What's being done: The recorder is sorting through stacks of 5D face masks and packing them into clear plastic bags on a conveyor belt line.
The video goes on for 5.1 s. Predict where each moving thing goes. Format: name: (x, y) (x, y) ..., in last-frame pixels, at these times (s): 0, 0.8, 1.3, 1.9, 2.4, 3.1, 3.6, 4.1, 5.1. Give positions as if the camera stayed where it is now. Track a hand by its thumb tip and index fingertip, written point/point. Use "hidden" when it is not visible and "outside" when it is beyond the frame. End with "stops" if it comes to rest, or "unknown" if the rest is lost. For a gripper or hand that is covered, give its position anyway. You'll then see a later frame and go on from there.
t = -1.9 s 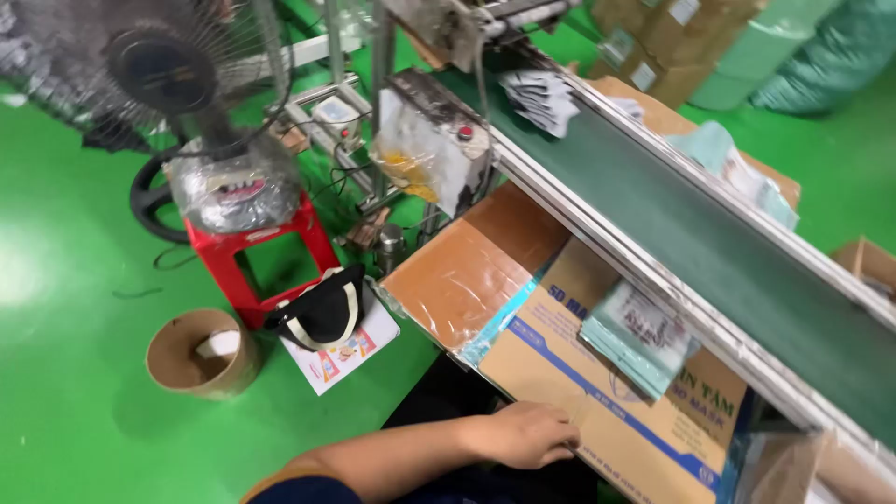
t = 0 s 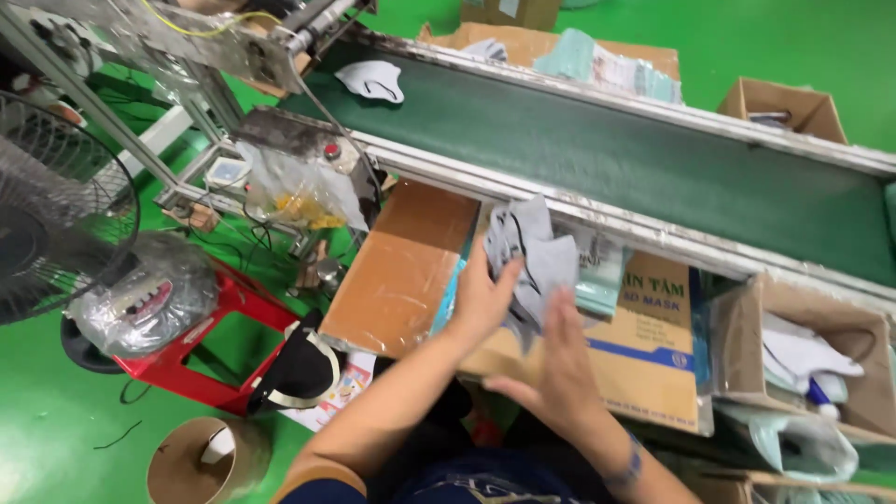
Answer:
stack of grey face masks: (532, 266) (504, 344) (515, 343) (527, 388) (534, 400) (523, 352) (529, 321) (557, 356) (561, 426)
clear printed plastic bag: (595, 273) (595, 273) (595, 273) (564, 291) (565, 285) (559, 287) (565, 315) (546, 350) (567, 400)
left hand: (518, 265)/(504, 240) (486, 366)/(491, 310) (501, 382)/(497, 325) (520, 391)/(541, 332) (533, 402)/(543, 373) (511, 363)/(527, 343) (517, 335)/(518, 318) (535, 381)/(551, 369) (546, 415)/(543, 375)
right hand: (496, 367)/(546, 295) (504, 371)/(511, 328) (521, 384)/(521, 351) (553, 341)/(551, 333) (553, 341)/(555, 318) (564, 321)/(549, 313) (523, 360)/(526, 316) (516, 427)/(521, 393) (576, 422)/(574, 414)

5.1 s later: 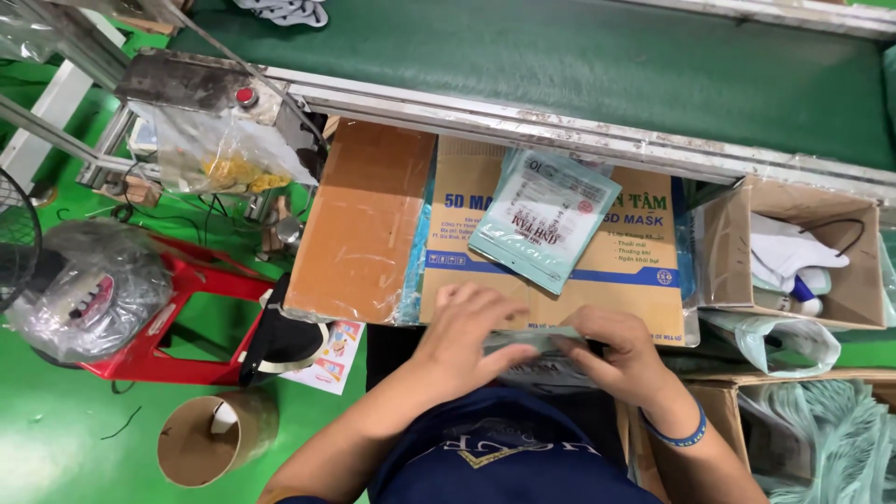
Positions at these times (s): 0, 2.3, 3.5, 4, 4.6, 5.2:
stack of grey face masks: (283, 10) outside (465, 245) (487, 252) (443, 242) (523, 305)
clear printed plastic bag: (545, 218) (545, 218) (545, 218) (545, 218) (549, 183) (545, 183)
left hand: (529, 350)/(522, 309) outside (468, 266)/(459, 207) (478, 278)/(474, 230) (452, 263)/(455, 231) (522, 310)/(533, 271)
right hand: (565, 347)/(562, 339) (571, 256)/(574, 252) (480, 269)/(486, 220) (496, 277)/(497, 252) (534, 246)/(536, 237) (526, 216)/(522, 197)

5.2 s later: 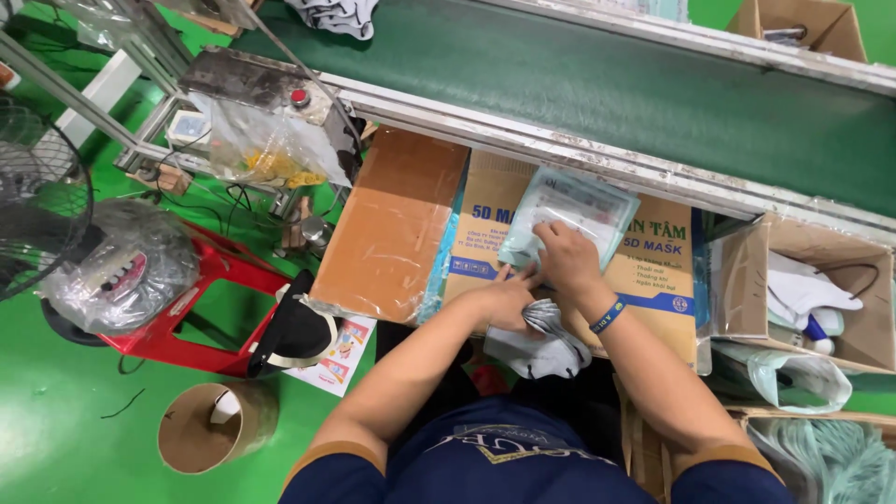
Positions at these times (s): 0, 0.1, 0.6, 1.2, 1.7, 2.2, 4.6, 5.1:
stack of grey face masks: (542, 340) (539, 338) (527, 253) (568, 397) (539, 382) (565, 363) hidden hidden
stack of grey face masks: (333, 14) (333, 14) (333, 14) (333, 14) (333, 14) (333, 14) (333, 14) (432, 30)
clear printed plastic bag: (570, 224) (573, 226) (591, 243) (554, 394) (540, 375) (570, 349) hidden hidden
left hand: (536, 344)/(548, 307) (533, 338)/(543, 296) (528, 264)/(524, 250) (561, 392)/(563, 375) (536, 355)/(521, 352) (504, 332)/(502, 311) (434, 189)/(428, 159) (435, 42)/(435, 41)
right hand: (547, 253)/(545, 234) (547, 243)/(539, 234) (539, 266)/(542, 235) (546, 380)/(541, 346) (564, 347)/(561, 336) (576, 340)/(573, 309) unknown

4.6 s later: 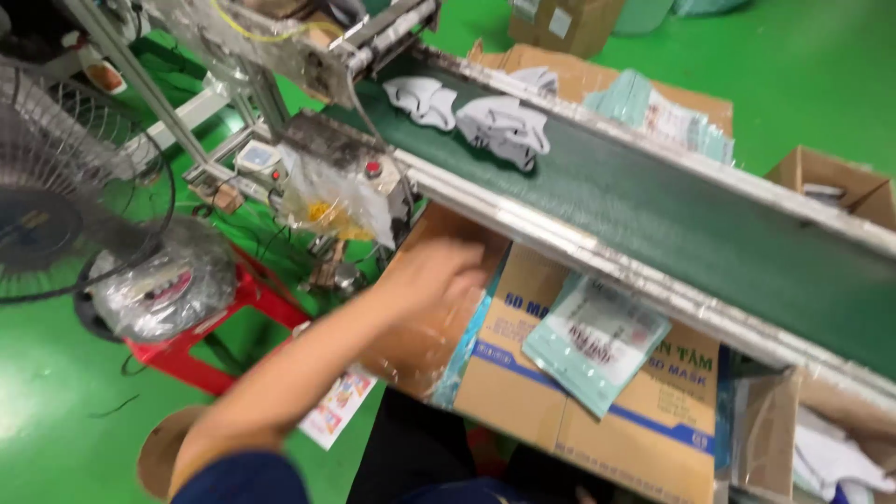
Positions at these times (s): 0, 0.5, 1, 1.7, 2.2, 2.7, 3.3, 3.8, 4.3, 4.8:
stack of grey face masks: (504, 129) (496, 136) (533, 176) (535, 371) (512, 395) (547, 406) (537, 432) (542, 442) (556, 367) (562, 409)
clear printed plastic bag: (595, 340) (595, 340) (595, 340) (595, 340) (595, 340) (595, 340) (588, 344) (594, 351) (611, 389) (554, 409)
left hand: (476, 281)/(476, 253) (496, 146)/(496, 145) (528, 193)/(520, 168) (507, 389)/(520, 343) (498, 421)/(503, 361) (507, 426)/(513, 366) (525, 435)/(550, 373) (532, 446)/(540, 424) (546, 380)/(546, 366) (535, 412)/(552, 415)

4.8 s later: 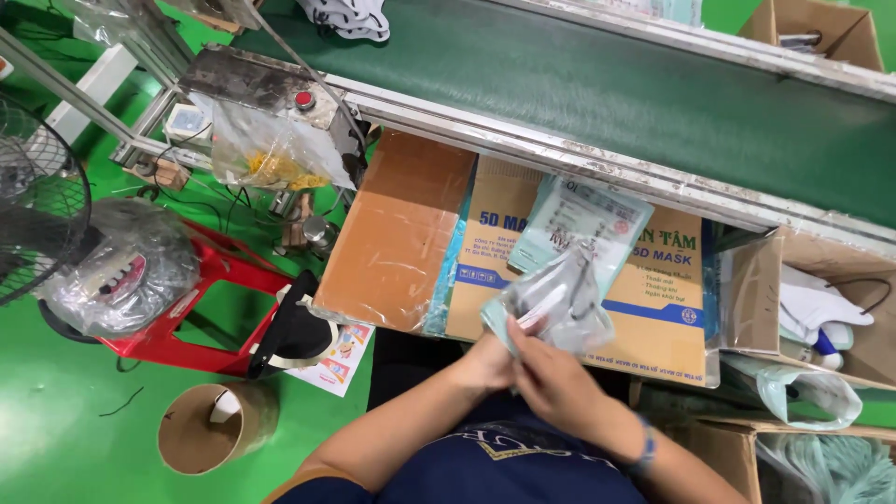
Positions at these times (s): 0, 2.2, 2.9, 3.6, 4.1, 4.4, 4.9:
stack of grey face masks: (344, 15) (420, 17) (577, 241) (517, 285) (538, 295) (531, 308) (505, 303)
left hand: (532, 311)/(549, 309) (442, 31)/(440, 18) (537, 266)/(521, 200) (500, 293)/(503, 263) (515, 308)/(519, 274) (513, 306)/(516, 278) (492, 306)/(497, 276)
right hand: (517, 371)/(509, 318) (667, 315)/(662, 314) (584, 285)/(586, 265) (542, 312)/(544, 270) (538, 318)/(539, 289) (533, 326)/(538, 293) (564, 296)/(564, 284)

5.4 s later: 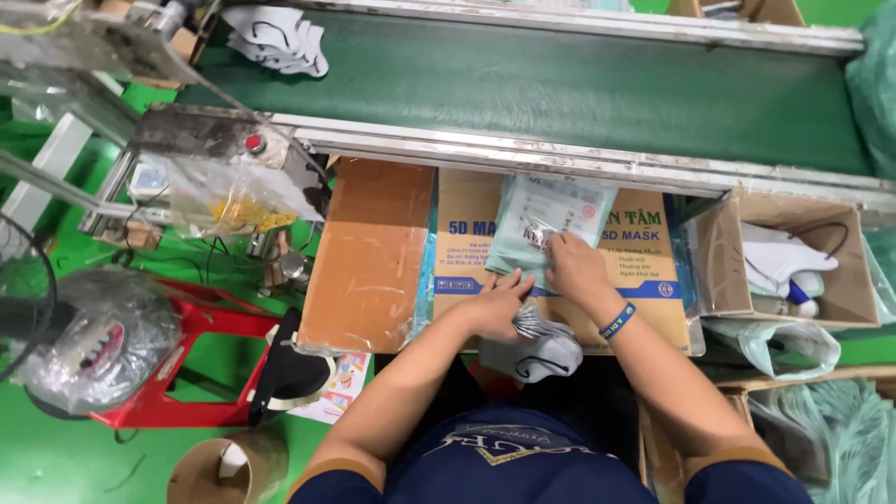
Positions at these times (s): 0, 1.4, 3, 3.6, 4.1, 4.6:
stack of grey face masks: (533, 347) (558, 380) hidden hidden hidden hidden
stack of grey face masks: (277, 39) (277, 39) (277, 39) (277, 39) (372, 50) (372, 62)
clear printed plastic bag: (550, 228) (558, 374) hidden hidden hidden hidden
left hand: (527, 345)/(530, 305) (557, 376)/(555, 355) (493, 306)/(491, 294) (494, 316)/(492, 308) (407, 108)/(388, 36) (392, 60)/(388, 56)
right hand: (551, 267)/(552, 248) (548, 362)/(538, 342) unknown

